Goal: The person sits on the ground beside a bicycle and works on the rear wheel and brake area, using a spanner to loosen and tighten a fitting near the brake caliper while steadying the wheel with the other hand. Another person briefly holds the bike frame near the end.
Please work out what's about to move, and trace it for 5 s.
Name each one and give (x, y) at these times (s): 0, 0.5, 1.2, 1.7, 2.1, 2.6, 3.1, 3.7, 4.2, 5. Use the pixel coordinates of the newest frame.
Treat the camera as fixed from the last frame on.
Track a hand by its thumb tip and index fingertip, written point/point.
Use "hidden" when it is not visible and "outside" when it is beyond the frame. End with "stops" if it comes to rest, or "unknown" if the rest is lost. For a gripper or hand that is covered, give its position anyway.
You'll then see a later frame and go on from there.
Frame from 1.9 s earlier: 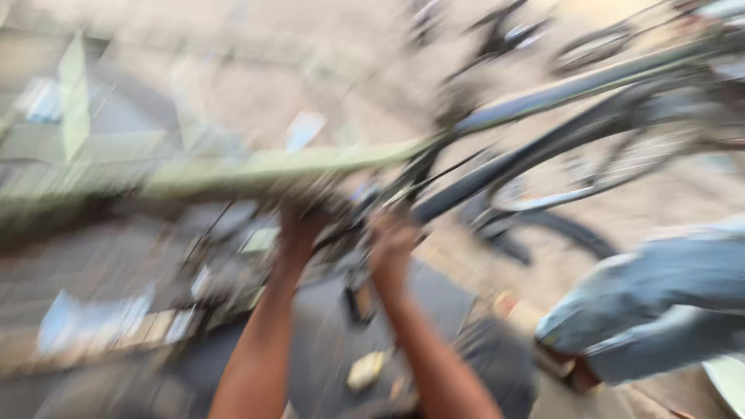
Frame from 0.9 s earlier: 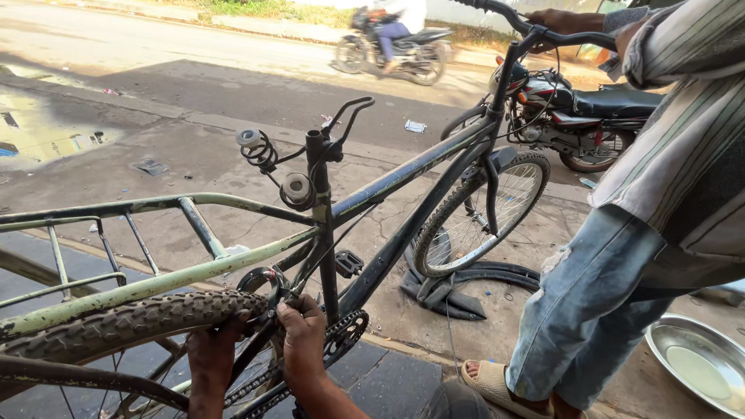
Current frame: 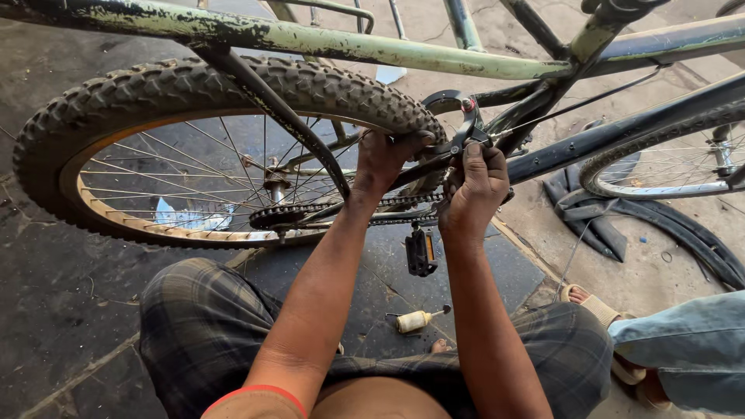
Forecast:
small steel spanner: hidden hidden hidden hidden hidden hidden (398, 333) (470, 164) (468, 149) (467, 146)
left hand: (427, 140)/(421, 128) (427, 142)/(418, 129) (422, 144)/(418, 133) (425, 145)/(416, 132) (418, 146)/(415, 137) (411, 149)/(406, 139) (420, 145)/(410, 131) (426, 141)/(418, 130) stops
right hand: (475, 145)/(471, 153) (469, 148)/(466, 154) (445, 149)/(461, 156) (445, 157)/(458, 145) (443, 156)/(449, 151) (440, 156)/(455, 153) (389, 357)/(379, 351) (479, 174)/(476, 171) (480, 157)/(481, 155) (479, 151)/(480, 148)

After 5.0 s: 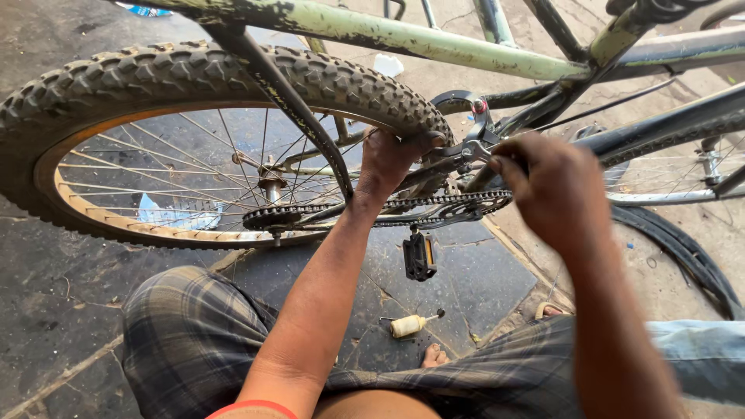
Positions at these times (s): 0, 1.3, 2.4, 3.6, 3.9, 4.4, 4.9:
small steel spanner: (483, 154) (485, 156) (477, 171) (479, 161) (459, 170) (489, 194) (462, 169)
right hand: (496, 160)/(496, 156) (503, 154)/(509, 164) (480, 199)/(464, 185) (486, 172)/(477, 196) (416, 167)/(413, 166) (467, 225)/(455, 221) (449, 189)/(433, 192)

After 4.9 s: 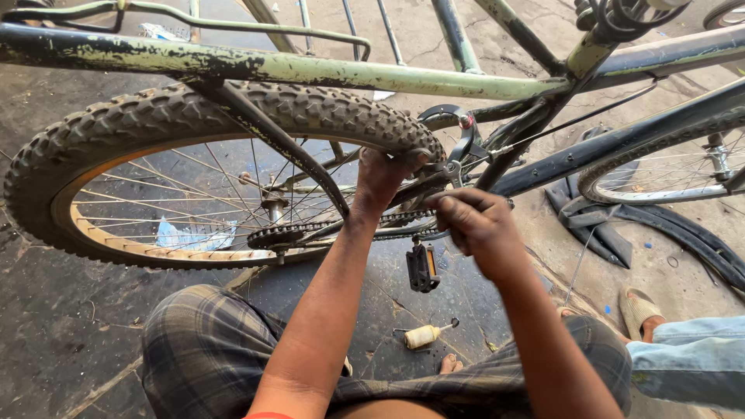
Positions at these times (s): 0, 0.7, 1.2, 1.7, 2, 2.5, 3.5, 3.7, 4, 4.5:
small steel spanner: (456, 180) (453, 185) (476, 202) (434, 180) (527, 141) (449, 182) (450, 172) (441, 172) (441, 174) (458, 188)
right hand: (444, 200)/(430, 204) (450, 193)/(448, 176) (482, 216)/(482, 195) (424, 185)/(430, 187) (543, 164)/(534, 158) (443, 188)/(442, 205) (455, 165)/(467, 165) (462, 166)/(466, 165) (459, 175)/(462, 165) (468, 177)/(462, 165)

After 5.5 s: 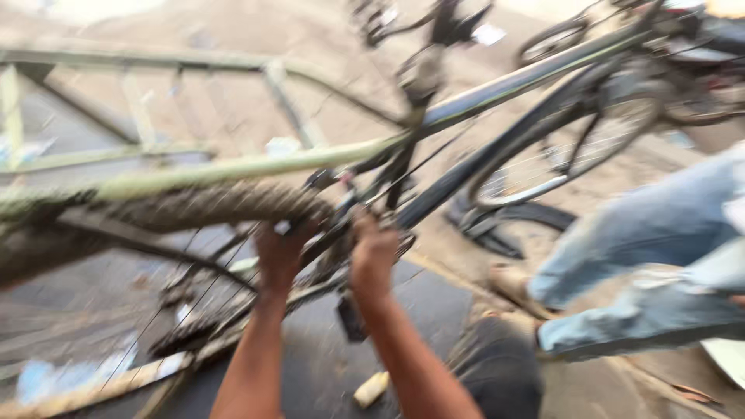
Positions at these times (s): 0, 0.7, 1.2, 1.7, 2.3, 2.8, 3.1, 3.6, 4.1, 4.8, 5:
small steel spanner: hidden hidden hidden hidden (359, 235) (351, 232) (348, 234) (375, 326) (383, 232) (370, 212) (374, 222)
left hand: (316, 224)/(300, 212) (313, 214)/(301, 207) (307, 215)/(298, 207) (309, 218)/(299, 210) (326, 214)/(313, 204) (321, 217)/(311, 209) (321, 218)/(312, 212) (330, 216)/(313, 205) (330, 214)/(318, 204) (335, 218)/(322, 206) (336, 219)/(322, 207)
right hand: (365, 215)/(356, 227) (332, 221)/(337, 220) (331, 221)/(330, 227) (334, 221)/(335, 229) (347, 225)/(350, 211) (340, 220)/(354, 216) (340, 224)/(347, 218) (384, 328)/(385, 320) (400, 246)/(387, 228) (370, 193)/(382, 190) (377, 223)/(387, 215)

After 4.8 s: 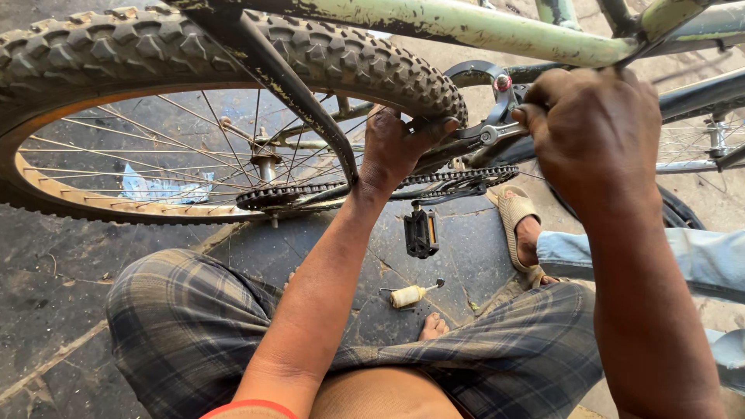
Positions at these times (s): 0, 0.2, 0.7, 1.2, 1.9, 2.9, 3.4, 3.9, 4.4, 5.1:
small steel spanner: (503, 133) (502, 146) (478, 183) (490, 150) (495, 140) (428, 164) (494, 162) (498, 150) (488, 166) (470, 176)
left hand: (451, 127)/(439, 106) (451, 128)/(439, 107) (448, 126)/(439, 109) (446, 127)/(434, 109) (443, 123)/(435, 107) (441, 129)/(433, 115) (418, 122)/(418, 114) (440, 134)/(431, 115) (442, 140)/(429, 117) (436, 123)/(424, 100)
right hand: (516, 109)/(530, 109) (506, 148)/(522, 143) (477, 189)/(473, 176) (485, 139)/(483, 144) (499, 147)/(494, 162) (409, 189)/(403, 195) (506, 179)/(489, 190) (517, 153)/(518, 161) (493, 175)/(486, 199) (475, 188)/(469, 203)

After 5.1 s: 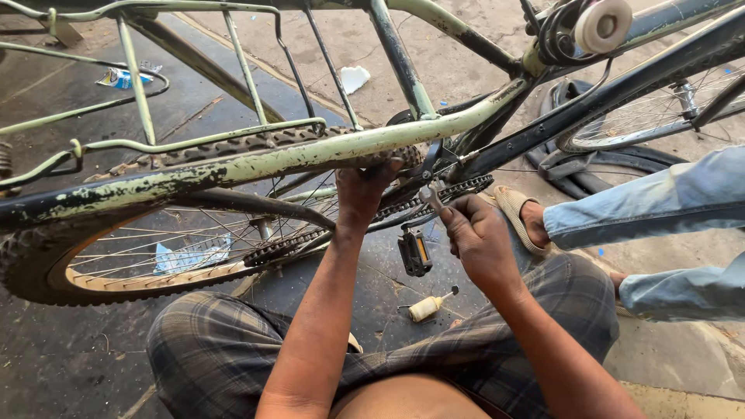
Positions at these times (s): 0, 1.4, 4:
small steel spanner: (435, 201) (561, 159) hidden
left hand: (398, 163)/(384, 147) (364, 148)/(361, 142) (367, 148)/(354, 146)
right hand: (441, 211)/(441, 224) (548, 165)/(536, 182) (309, 21)/(309, 20)

